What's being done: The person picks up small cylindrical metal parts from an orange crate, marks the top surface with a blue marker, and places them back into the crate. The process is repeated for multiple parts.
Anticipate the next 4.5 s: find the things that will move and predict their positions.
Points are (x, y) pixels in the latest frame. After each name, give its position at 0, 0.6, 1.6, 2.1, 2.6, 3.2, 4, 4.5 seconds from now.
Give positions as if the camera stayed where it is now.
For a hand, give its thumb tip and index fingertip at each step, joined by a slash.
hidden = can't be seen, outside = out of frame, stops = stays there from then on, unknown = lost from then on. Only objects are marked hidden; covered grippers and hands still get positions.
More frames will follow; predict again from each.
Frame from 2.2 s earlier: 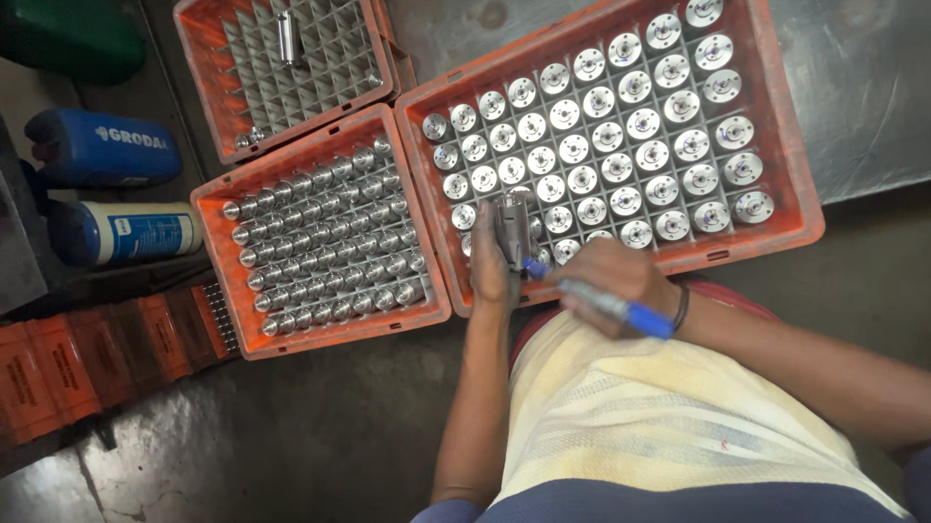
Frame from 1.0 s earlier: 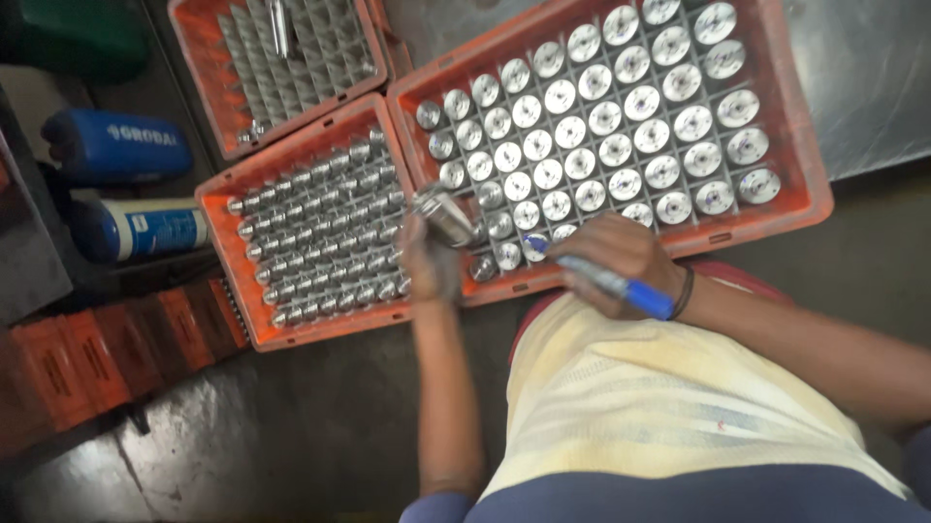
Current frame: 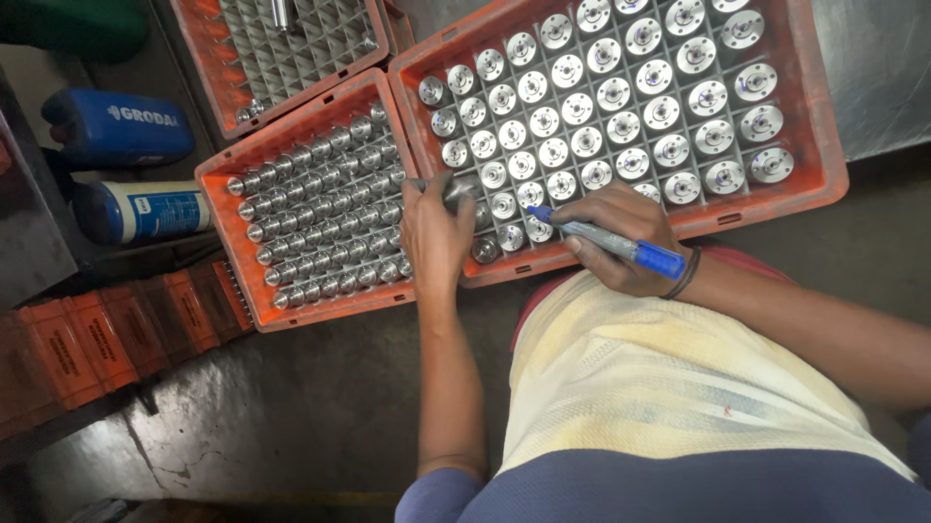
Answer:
blue marker: (607, 240) (648, 214) (603, 230) (595, 268) (619, 232) (598, 263) (586, 266) (641, 221)
cylindrical metal part: hidden (488, 233) (519, 207) (505, 220) (474, 211) stops
cylindrical metal part: (486, 248) hidden hidden hidden (485, 245) (484, 228) (482, 236) (481, 240)
left hand: (469, 198)/(448, 178) (499, 241)/(484, 217) (490, 179)/(509, 161) (494, 198)/(505, 179) (488, 248)/(477, 243) (455, 193)/(484, 182) (481, 212)/(479, 199) (497, 240)/(471, 228)
right hand: (570, 240)/(559, 221) (604, 208)/(598, 186) (569, 230)/(556, 212) (567, 272)/(553, 258) (583, 232)/(573, 214) (565, 262)/(553, 245) (558, 270)/(545, 256) (602, 216)/(594, 198)

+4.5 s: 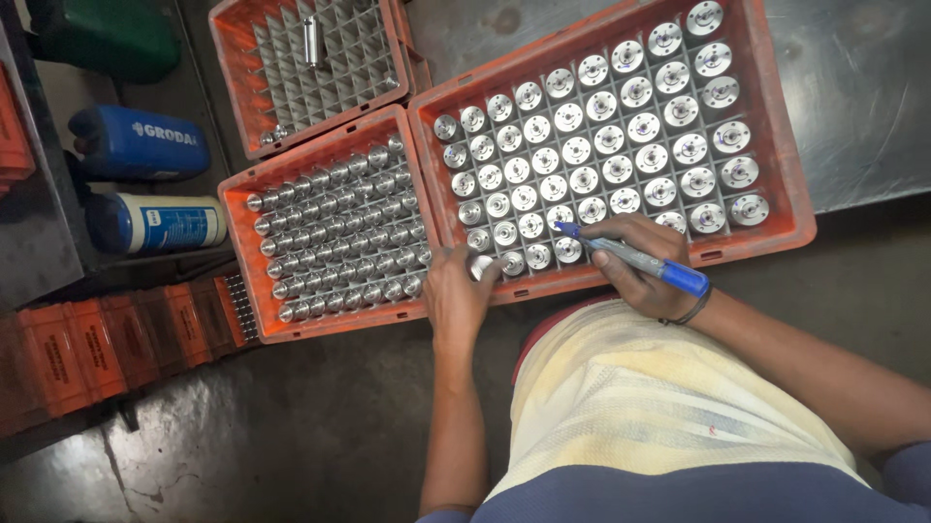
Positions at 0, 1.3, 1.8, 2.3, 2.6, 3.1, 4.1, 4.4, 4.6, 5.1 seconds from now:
blue marker: (633, 257) (622, 284) (654, 259) (635, 290) (648, 278) (658, 269) (658, 276) (631, 290) (638, 282) (679, 255)
cylindrical metal part: (512, 263) (530, 235) (527, 227) hidden hidden hidden hidden hidden hidden hidden
cylindrical metal part: hidden hidden hidden hidden hidden hidden (526, 187) (564, 209) (561, 211) (539, 201)
left hand: (497, 269)/(474, 257) (527, 212)/(531, 198) (547, 233)/(528, 213) (519, 189)/(538, 176) (531, 191)/(550, 184) (553, 226)/(534, 212) (514, 182)/(518, 153) (547, 181)/(568, 172) (555, 182)/(562, 178) (558, 214)/(541, 182)
right hand: (597, 251)/(590, 233) (588, 283)/(577, 266) (619, 252)/(612, 233) (606, 286)/(598, 266) (614, 275)/(604, 258) (625, 265)/(619, 243) (625, 265)/(620, 250) (606, 284)/(596, 265) (608, 276)/(603, 262) (642, 246)/(638, 224)

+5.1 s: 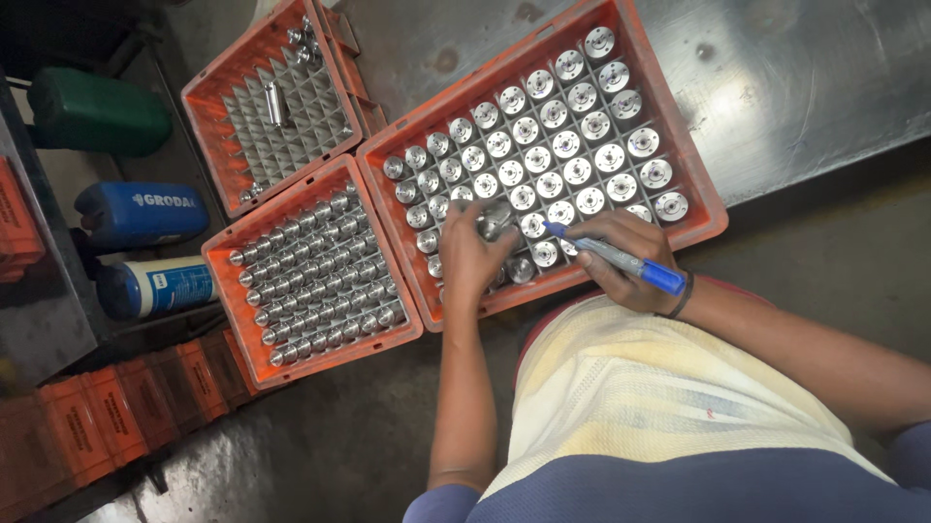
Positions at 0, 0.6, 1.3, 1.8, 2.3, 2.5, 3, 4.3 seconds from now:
blue marker: (615, 256) (622, 246) (618, 260) (637, 249) (649, 243) (632, 266) (617, 273) (625, 274)
cylindrical metal part: hidden hidden (535, 219) (516, 208) hidden hidden hidden hidden
cylindrical metal part: hidden hidden hidden hidden hidden (521, 180) (549, 210) hidden
left hand: (511, 231)/(492, 203) (538, 207)/(509, 202) (513, 194)/(535, 189) (528, 209)/(506, 193) (556, 192)/(525, 184) (507, 175)/(512, 154) (548, 180)/(549, 174) (529, 184)/(567, 188)
right hand: (581, 252)/(574, 232) (592, 241)/(585, 223) (582, 257)/(577, 237) (606, 242)/(598, 224) (618, 236)/(612, 215) (601, 257)/(594, 241) (590, 269)/(586, 254) (596, 266)/(589, 251)

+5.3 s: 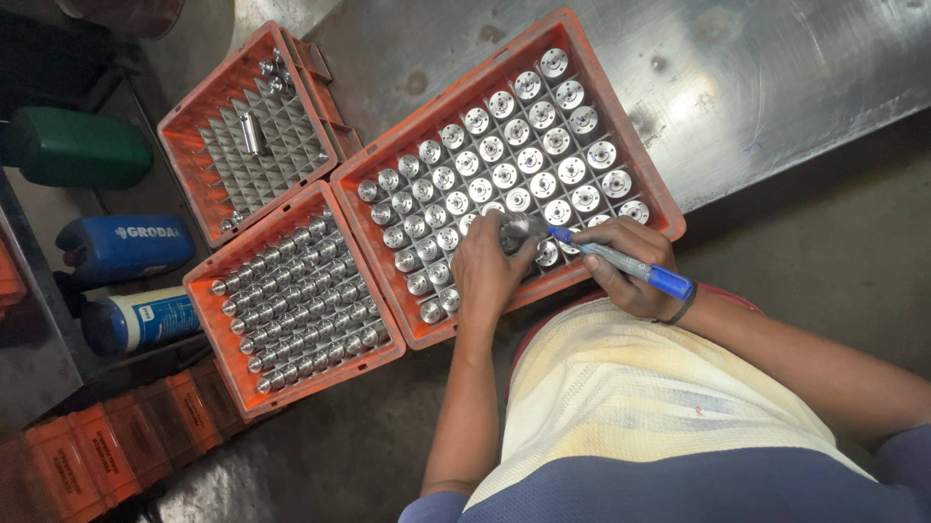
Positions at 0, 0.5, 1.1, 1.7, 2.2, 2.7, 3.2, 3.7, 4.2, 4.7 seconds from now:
blue marker: (621, 260) (623, 249) (588, 289) (627, 259) (617, 245) (610, 227) (580, 258) (581, 289) (611, 253) (619, 222)
cylindrical metal part: hidden hidden (517, 231) (531, 253) hidden hidden hidden hidden hidden hidden
cylindrical metal part: hidden hidden hidden hidden hidden (499, 251) (510, 226) (506, 243) (493, 248) hidden
left hand: (536, 240)/(511, 234) (554, 265)/(529, 260) (496, 207)/(512, 198) (522, 236)/(526, 231) (526, 270)/(504, 256) (514, 255)/(499, 243) (485, 198)/(516, 193) (490, 219)/(503, 203) (515, 247)/(493, 238) (464, 217)/(454, 194)
right hand: (588, 255)/(581, 237) (590, 243)/(585, 227) (560, 289)/(552, 277) (593, 252)/(587, 237) (585, 240)/(572, 226) (571, 221)/(561, 205) (546, 267)/(534, 248) (556, 285)/(546, 271) (580, 250)/(572, 235) (579, 213)/(567, 203)

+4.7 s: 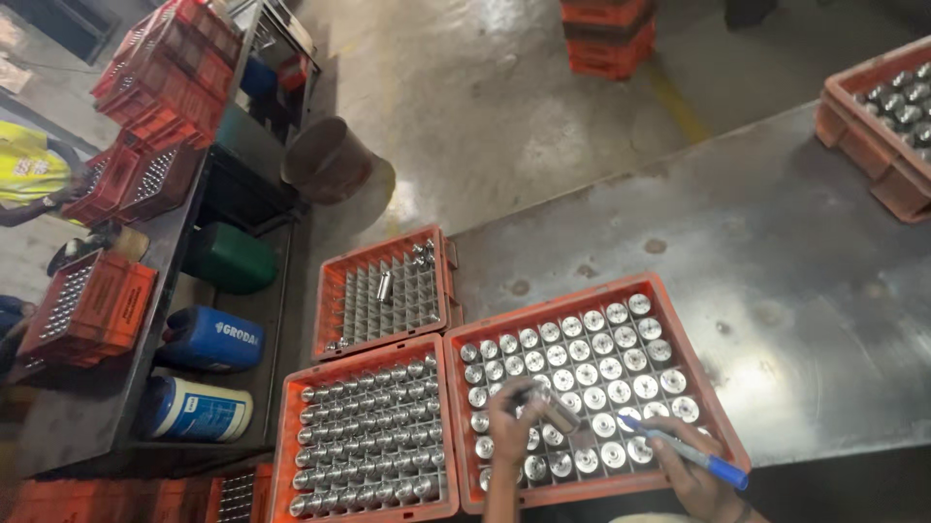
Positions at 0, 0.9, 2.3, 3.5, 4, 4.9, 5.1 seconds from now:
blue marker: (684, 449) (635, 485) (662, 472) (665, 466) (661, 468) (633, 514) (649, 491)
cylindrical metal part: (554, 411) (570, 426) hidden hidden hidden hidden hidden
cylindrical metal part: hidden hidden (560, 438) (536, 438) hidden hidden hidden
left hand: (545, 398)/(539, 378) (563, 404)/(566, 404) (561, 445)/(548, 433) (562, 433)/(548, 416) (562, 481)/(541, 459) (543, 429)/(559, 422) (555, 456)/(547, 448)
right hand: (647, 429)/(635, 416) (612, 479)/(605, 464) (630, 459)/(627, 445) (633, 453)/(629, 439) (631, 455)/(628, 441) (601, 504)/(597, 490) (618, 478)/(615, 465)

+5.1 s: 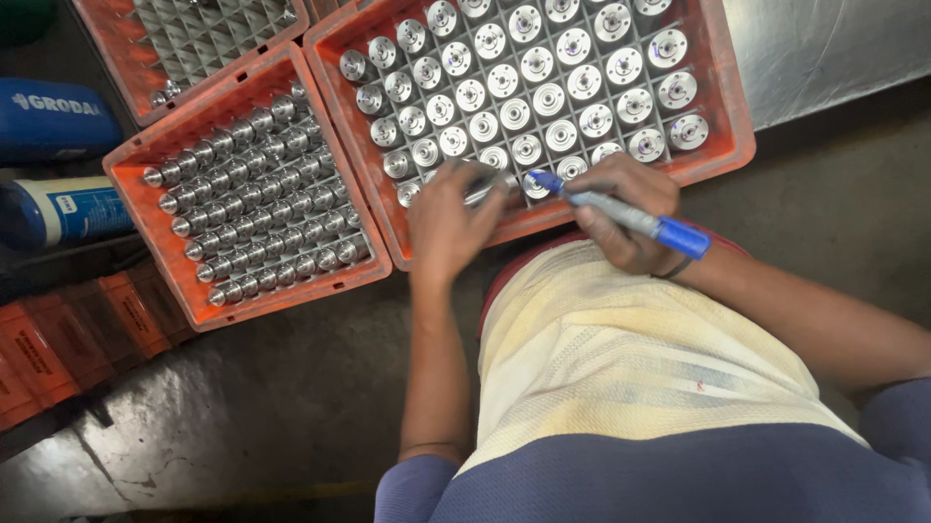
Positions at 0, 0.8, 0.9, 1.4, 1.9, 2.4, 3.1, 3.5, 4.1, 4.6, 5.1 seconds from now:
blue marker: (618, 212) (615, 200) (613, 204) (578, 225) (569, 194) (544, 189) (588, 179) (588, 175) (517, 239) (528, 216) (542, 194)
cylindrical metal part: (384, 132) (384, 132) (384, 132) (384, 132) (384, 132) (384, 132) (384, 132) (387, 131) (442, 166) (403, 158) hidden
cylindrical metal part: (487, 189) (502, 184) (502, 184) (502, 184) (502, 184) (506, 198) (508, 192) (508, 192) hidden hidden hidden
cylindrical metal part: hidden (472, 206) (449, 206) (477, 181) (446, 183) (432, 192) outside stops
left hand: (497, 186)/(487, 178) (481, 218)/(455, 193) (464, 210)/(443, 192) (447, 150)/(473, 145) (457, 166)/(452, 160) (457, 183)/(422, 175) (376, 146)/(361, 136) (411, 143)/(374, 124) (413, 145)/(441, 133) (402, 132)/(410, 126) (438, 132)/(395, 108)
right hand: (580, 205)/(576, 189) (579, 194)/(575, 176) (572, 193)/(571, 178) (538, 222)/(531, 204) (535, 194)/(533, 167) (517, 198)/(506, 171) (555, 172)/(543, 142) (551, 165)/(553, 148) (488, 237)/(477, 220) (497, 211)/(484, 199) (508, 191)/(501, 171)

